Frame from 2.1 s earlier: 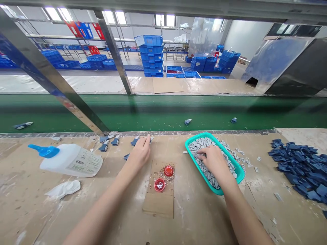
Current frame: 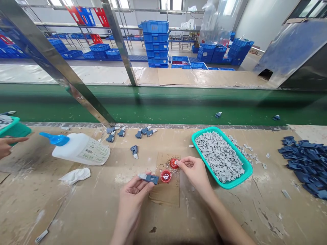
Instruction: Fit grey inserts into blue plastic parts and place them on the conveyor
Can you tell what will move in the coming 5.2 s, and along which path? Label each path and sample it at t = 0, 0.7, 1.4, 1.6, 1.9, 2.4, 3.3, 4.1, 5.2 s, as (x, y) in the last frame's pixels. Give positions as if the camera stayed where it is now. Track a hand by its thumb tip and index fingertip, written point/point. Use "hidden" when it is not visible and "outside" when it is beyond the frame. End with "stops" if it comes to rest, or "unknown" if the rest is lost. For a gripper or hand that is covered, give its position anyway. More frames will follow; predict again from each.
blue plastic part with grey tip: (151, 179) (164, 171) (166, 154) (161, 139) (154, 136) stops
blue plastic part with grey tip: (134, 150) (134, 150) (134, 150) (134, 150) (138, 152) (145, 154) (140, 162) (151, 169) (169, 168)
small grey insert: (176, 162) (171, 171) hidden hidden hidden hidden hidden hidden hidden
small grey insert: hidden hidden hidden hidden hidden (207, 155) (185, 165) (175, 163) (175, 170)
left hand: (154, 181)/(150, 173) (167, 176)/(161, 166) (169, 159)/(169, 149) (161, 144)/(164, 136) (140, 150)/(152, 143) (144, 156)/(145, 150) (140, 161)/(143, 155) (154, 171)/(152, 162) (174, 174)/(171, 161)
right hand: (177, 161)/(179, 165) (173, 170)/(175, 172) (194, 156)/(195, 153) (215, 155)/(217, 148) (216, 153)/(215, 155) (206, 157)/(204, 151) (185, 165)/(184, 167) (176, 163)/(177, 165) (174, 170)/(182, 168)

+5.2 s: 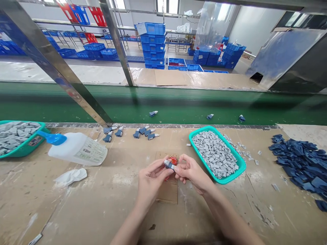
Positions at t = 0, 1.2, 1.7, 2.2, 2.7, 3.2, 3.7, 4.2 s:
blue plastic part with grey tip: (169, 164) hidden (118, 117) stops
blue plastic part with grey tip: (153, 113) (141, 112) (154, 124) (124, 161) (150, 164) (161, 168) (169, 156) hidden
small grey insert: hidden hidden (204, 149) (174, 161) (174, 160) (168, 168) (172, 160) hidden
left hand: (173, 171)/(169, 159) (141, 114)/(140, 114) (155, 128)/(151, 126) (131, 165)/(127, 156) (154, 169)/(153, 161) (164, 172)/(163, 165) (171, 164)/(169, 148) (149, 115)/(149, 107)
right hand: (173, 167)/(180, 165) (216, 144)/(215, 147) (207, 144)/(203, 148) (175, 159)/(176, 162) (173, 159)/(176, 163) (168, 166)/(172, 169) (175, 159)/(177, 157) (202, 142)/(201, 144)

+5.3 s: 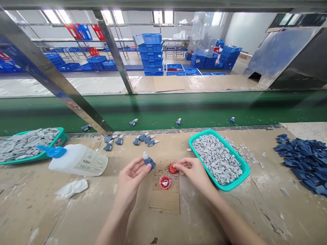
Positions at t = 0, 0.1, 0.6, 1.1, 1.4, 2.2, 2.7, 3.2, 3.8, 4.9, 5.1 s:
blue plastic part with grey tip: (149, 161) (146, 166) (155, 174) (164, 175) (173, 165) (115, 143) (78, 129) stops
blue plastic part with grey tip: (178, 122) (178, 122) (178, 122) (178, 122) (178, 122) (150, 121) (152, 141) (134, 180) (151, 177) (168, 177) (169, 174)
small grey insert: (175, 165) (174, 166) (174, 168) (172, 176) (174, 170) hidden hidden hidden hidden hidden hidden
small grey insert: hidden hidden hidden hidden hidden (201, 145) (186, 159) (179, 167) (175, 167) (174, 178) (174, 176)
left hand: (151, 166)/(147, 157) (150, 172)/(145, 163) (160, 178)/(155, 171) (169, 179)/(165, 172) (175, 175)/(172, 163) (154, 120)/(151, 118) (155, 143)/(154, 140) (139, 181)/(135, 172) (155, 180)/(147, 174) (171, 181)/(167, 176) (173, 179)/(169, 172)
right hand: (175, 165)/(176, 167) (175, 166)/(176, 168) (175, 167)/(177, 170) (171, 176)/(176, 176) (175, 169)/(179, 168) (202, 147)/(200, 148) (190, 158)/(187, 160) (181, 166)/(180, 168) (175, 167)/(177, 169) (173, 176)/(179, 173) (175, 175)/(180, 170)

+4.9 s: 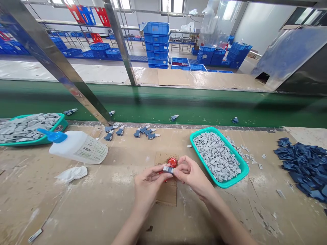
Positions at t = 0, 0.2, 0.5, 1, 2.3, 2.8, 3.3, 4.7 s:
blue plastic part with grey tip: (168, 169) (171, 166) (171, 147) (146, 110) (76, 108) stops
blue plastic part with grey tip: (174, 118) (174, 118) (174, 118) (174, 118) (145, 155) (154, 167) (165, 168) (130, 108)
small grey insert: hidden hidden hidden hidden (174, 161) (175, 162) (171, 171) hidden
left hand: (170, 174)/(166, 169) (172, 173)/(169, 165) (169, 149)/(169, 141) (150, 111)/(149, 108) (148, 159)/(144, 151) (155, 172)/(150, 164) (168, 173)/(163, 165) (157, 131)/(147, 118)
right hand: (172, 170)/(178, 167) (174, 169)/(180, 164) (188, 152)/(188, 147) (205, 139)/(204, 140) (176, 161)/(177, 163) (177, 162)/(178, 165) (174, 172)/(175, 174) (215, 152)/(214, 149)

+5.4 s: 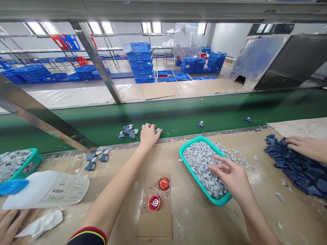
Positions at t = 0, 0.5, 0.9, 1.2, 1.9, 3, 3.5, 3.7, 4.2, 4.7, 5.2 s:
blue plastic part with grey tip: (157, 131) (134, 180) (97, 228) (102, 231) (129, 220) (140, 148) (131, 141) (128, 138) stops
blue plastic part with grey tip: (201, 125) (201, 125) (201, 125) (201, 125) (201, 125) (201, 125) (201, 125) (154, 131) (130, 177) (116, 212) (119, 215)
small grey insert: (210, 167) (193, 173) (166, 188) (164, 187) (164, 194) hidden hidden hidden hidden hidden hidden
left hand: (160, 130)/(156, 127) (148, 163)/(151, 155) (132, 203)/(130, 196) (135, 211)/(132, 204) (156, 205)/(149, 196) (146, 148)/(146, 139) (154, 130)/(152, 125) (160, 131)/(157, 127) (143, 171)/(145, 160) (132, 203)/(130, 193) (133, 207)/(130, 197)
right hand: (210, 166)/(212, 160) (195, 174)/(192, 172) (168, 186)/(169, 187) (164, 187)/(168, 188) (166, 193)/(169, 196) (197, 161)/(193, 160) (198, 162)/(197, 163) (198, 164)/(196, 167) (197, 162)/(197, 164) (197, 167)/(190, 167) (195, 168)/(189, 167)

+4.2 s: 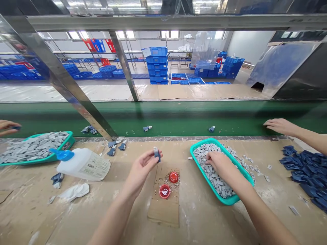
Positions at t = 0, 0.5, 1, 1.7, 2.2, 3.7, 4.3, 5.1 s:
blue plastic part with grey tip: (157, 154) (146, 179) (145, 183) (148, 184) (146, 185) (164, 190) (158, 141) (145, 127)
blue plastic part with grey tip: (212, 129) (212, 129) (212, 129) (212, 129) (212, 129) (212, 129) (212, 129) (156, 128)
small grey insert: hidden hidden hidden (192, 168) (177, 175) (170, 190) hidden hidden
left hand: (159, 157)/(160, 149) (149, 183)/(146, 175) (148, 187)/(145, 179) (151, 188)/(148, 181) (149, 190)/(146, 183) (167, 194)/(161, 193) (159, 148)/(160, 138) (161, 128)/(159, 125)
right hand: (207, 159)/(207, 162) (207, 163)/(200, 162) (204, 164)/(199, 162) (196, 168)/(191, 168) (177, 172)/(179, 175) (167, 187)/(170, 187) (204, 156)/(200, 151) (204, 151)/(204, 153)

